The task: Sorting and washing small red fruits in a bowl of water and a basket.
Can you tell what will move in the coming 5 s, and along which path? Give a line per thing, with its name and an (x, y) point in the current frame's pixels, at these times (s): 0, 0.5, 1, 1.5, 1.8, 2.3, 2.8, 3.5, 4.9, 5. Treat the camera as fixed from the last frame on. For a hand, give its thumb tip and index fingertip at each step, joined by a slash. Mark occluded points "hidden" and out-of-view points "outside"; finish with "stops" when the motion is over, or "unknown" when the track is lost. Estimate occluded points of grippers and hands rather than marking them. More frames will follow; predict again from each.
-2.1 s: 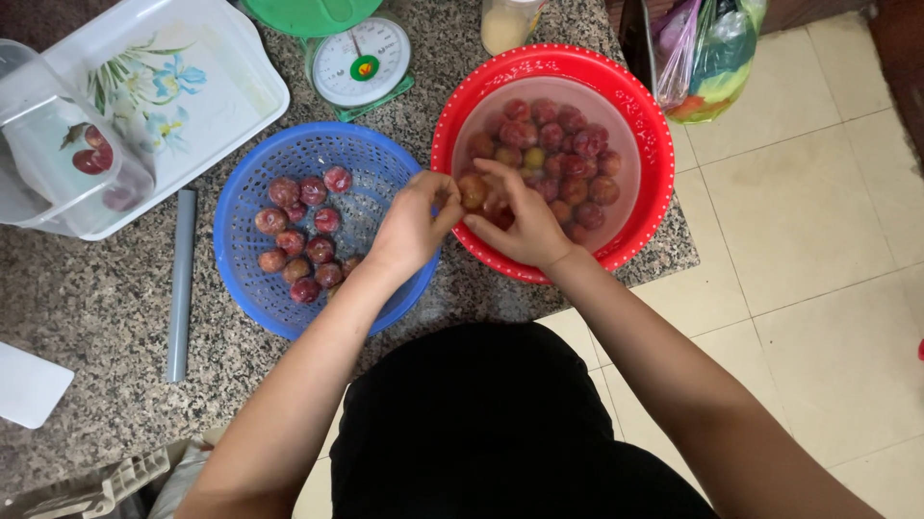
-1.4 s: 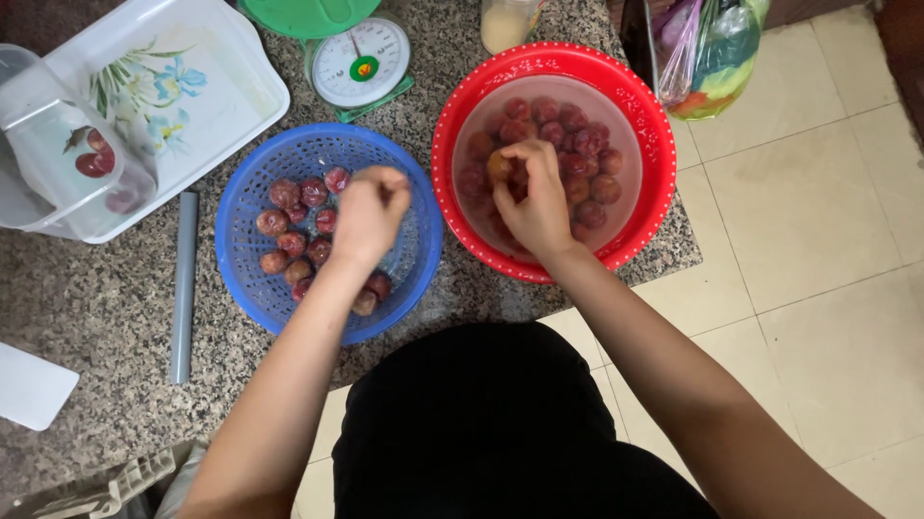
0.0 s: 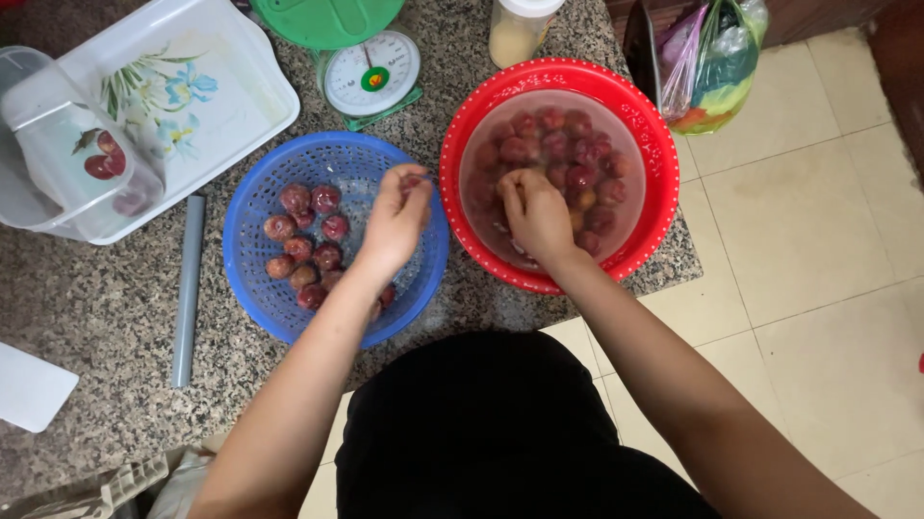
dark red plum: (413, 183) (477, 186) (489, 199) (510, 191) hidden hidden hidden hidden hidden hidden
dark purple plum: (326, 198) (326, 198) (326, 198) (326, 198) (325, 195) (465, 193) (483, 196) (481, 188) (467, 167) (457, 165)
left hand: (427, 186)/(424, 172) (458, 154)/(476, 165) (466, 168)/(468, 149) (320, 202)/(330, 182) (335, 219)/(328, 194) (474, 206)/(448, 175) (471, 200)/(466, 192) (464, 199)/(464, 197) (481, 191)/(460, 180) (474, 185)/(456, 179)
right hand: (506, 182)/(507, 183) (489, 195)/(493, 155) (487, 216)/(498, 179) (496, 195)/(511, 176) (512, 181)/(513, 181) (473, 218)/(481, 164) (479, 213)/(487, 173) (477, 212)/(479, 168) (514, 153)/(483, 151) (501, 167)/(480, 140)

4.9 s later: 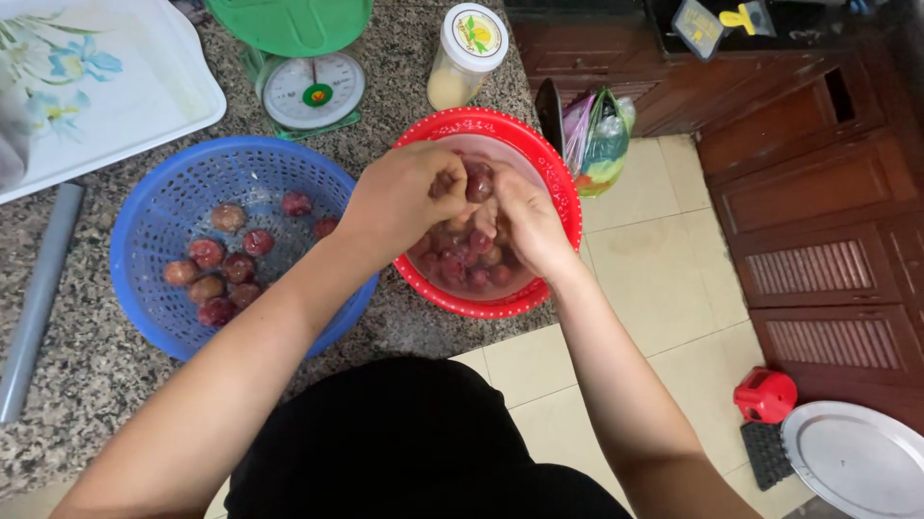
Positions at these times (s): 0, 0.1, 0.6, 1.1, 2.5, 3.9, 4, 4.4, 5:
dark purple plum: (476, 182) (472, 178) (495, 172) (546, 187) hidden hidden hidden hidden hidden
brownish red plum: (326, 229) (326, 229) (326, 229) (326, 229) (388, 229) (456, 222) (453, 221) (455, 220) hidden
left hand: (467, 208)/(447, 193) (460, 201)/(444, 192) (417, 180)/(416, 181) (332, 229)/(335, 220) (462, 214)/(444, 185) (492, 217)/(477, 210) (488, 216)/(477, 208) (485, 217)/(478, 209) (481, 211)/(477, 200)
right hand: (500, 177)/(469, 169) (487, 188)/(470, 159) (511, 195)/(508, 146) (534, 195)/(542, 177) (487, 213)/(502, 172) (528, 191)/(499, 205) (522, 196)/(498, 193) (536, 192)/(494, 184) (503, 228)/(507, 201)

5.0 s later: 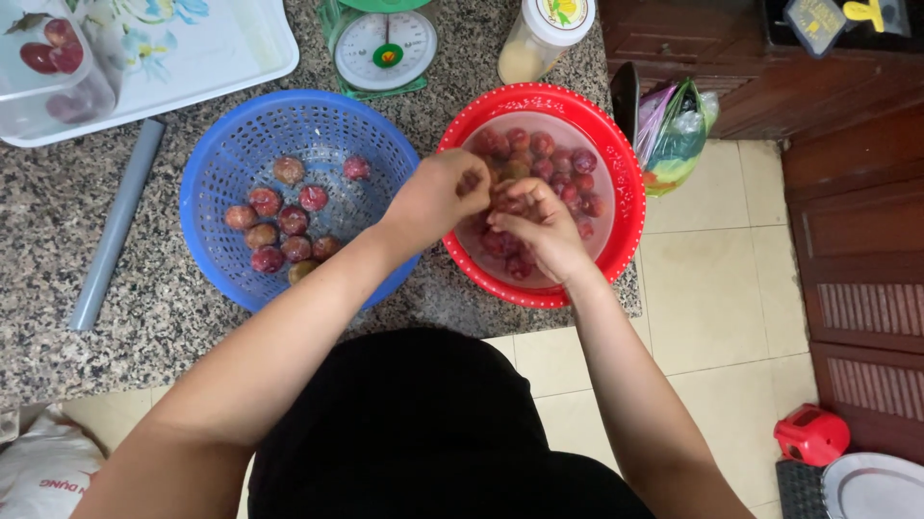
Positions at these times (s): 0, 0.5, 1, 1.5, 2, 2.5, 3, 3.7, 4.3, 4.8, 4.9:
small pinkish red plum: (357, 169) (357, 169) (375, 163) (467, 177) (479, 180) (478, 193) (490, 198) hidden hidden hidden hidden
orange-brown plum: (289, 170) (289, 170) (289, 170) (289, 170) (289, 170) (289, 170) (289, 170) (289, 170) (291, 158) (406, 181) (438, 180)
left hand: (485, 199)/(481, 188) (345, 205)/(321, 202) (381, 168)/(368, 146) (458, 184)/(453, 167) (467, 193)/(460, 186) (470, 204)/(466, 201) (459, 193)/(455, 191) (324, 196)/(309, 181) (301, 172)/(297, 158) (394, 169)/(417, 175) (414, 170)/(444, 175)
right hand: (503, 219)/(509, 193) (543, 185)/(539, 174) (511, 196)/(502, 190) (481, 196)/(469, 170) (486, 200)/(481, 170) (486, 213)/(491, 174) (485, 215)/(493, 186) (541, 191)/(552, 179) (540, 183)/(546, 192) (525, 187)/(527, 175) (518, 188)/(515, 178)

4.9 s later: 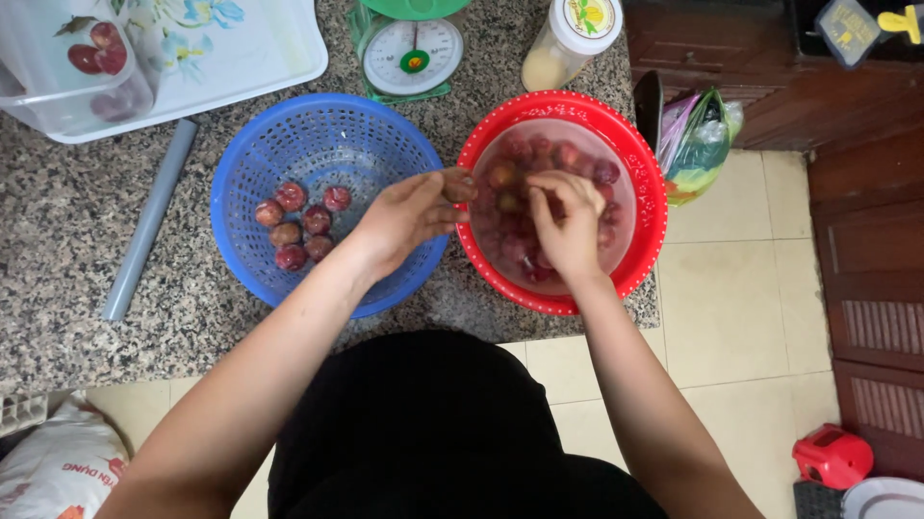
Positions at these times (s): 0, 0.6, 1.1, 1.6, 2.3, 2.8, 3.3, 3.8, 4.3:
orange-brown plum: (458, 183) (524, 189) (567, 205) hidden hidden hidden hidden hidden hidden
red plum: (336, 199) (336, 199) (339, 194) (342, 190) (458, 183) (492, 196) (506, 191) hidden hidden
dark red plum: (316, 219) (316, 219) (316, 219) (316, 219) (316, 219) (316, 219) (316, 219) (316, 219) (339, 211)
left hand: (433, 174)/(462, 179) (483, 194)/(488, 182) (351, 198)/(346, 174) (351, 221)/(341, 188) (455, 198)/(457, 167) (482, 188)/(484, 185) (456, 174)/(476, 192) (419, 187)/(436, 192) (366, 232)/(359, 205)
right hand: (535, 193)/(532, 183) (513, 217)/(525, 175) (560, 205)/(565, 195) (556, 206)/(559, 197) (541, 201)/(539, 194) (477, 227)/(491, 167) (505, 206)/(503, 160) (505, 205)/(513, 205) (537, 216)/(536, 194)

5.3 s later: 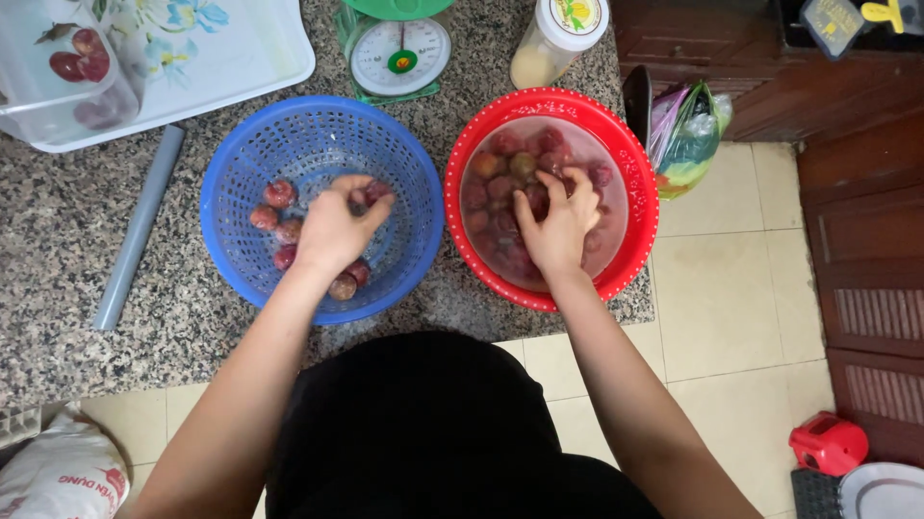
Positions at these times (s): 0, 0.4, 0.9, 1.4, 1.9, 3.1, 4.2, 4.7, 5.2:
dark red plum: (375, 193) (447, 192) (498, 202) hidden hidden hidden hidden hidden hidden
brownish plum: (347, 247) (347, 247) (347, 247) (350, 243) (353, 239) (465, 191) (516, 199) hidden hidden
left hand: (389, 205)/(373, 188) (425, 172)/(455, 200) (479, 190)/(491, 212) (369, 232)/(361, 213) (353, 262)/(358, 232) (462, 198)/(468, 187) (461, 197)/(456, 192) (357, 217)/(337, 199) (382, 252)/(368, 254)
right hand: (519, 196)/(540, 175) (506, 198)/(507, 175) (489, 219)/(486, 180) (542, 188)/(535, 210) (541, 195)/(546, 186) (497, 212)/(512, 176) (503, 213)/(509, 182) (525, 201)/(530, 193) (533, 189)/(535, 171)

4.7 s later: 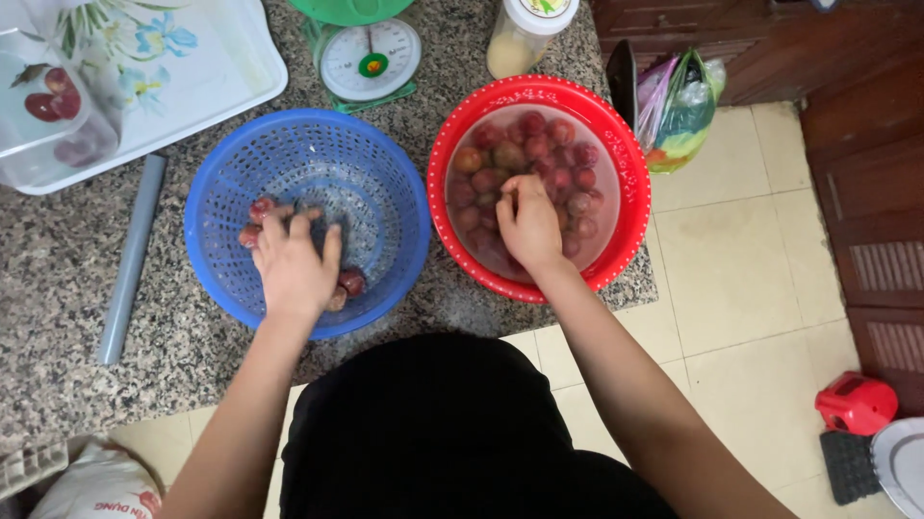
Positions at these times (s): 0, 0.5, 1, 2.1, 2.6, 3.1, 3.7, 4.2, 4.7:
light red plum: (263, 211) (263, 211) (263, 211) hidden (425, 189) (530, 167) (536, 175) hidden hidden
deep red plum: (351, 281) (351, 281) (351, 281) (351, 281) (351, 281) (351, 281) (351, 281) (388, 283) (397, 219)
left hand: (338, 233)/(317, 217) (367, 265)/(355, 268) (366, 261)/(361, 232) (314, 222)/(298, 195) (407, 187)/(409, 190) (495, 181)/(485, 164) (384, 289)/(377, 241) (382, 296)/(398, 263) (409, 227)/(404, 195)
right hand: (506, 197)/(510, 187) (511, 184)/(511, 166) (488, 201)/(485, 195) (517, 203)/(515, 196) (516, 206)/(514, 198) (498, 217)/(522, 185) (505, 195)/(542, 194) (518, 202)/(530, 181) (519, 201)/(529, 189)

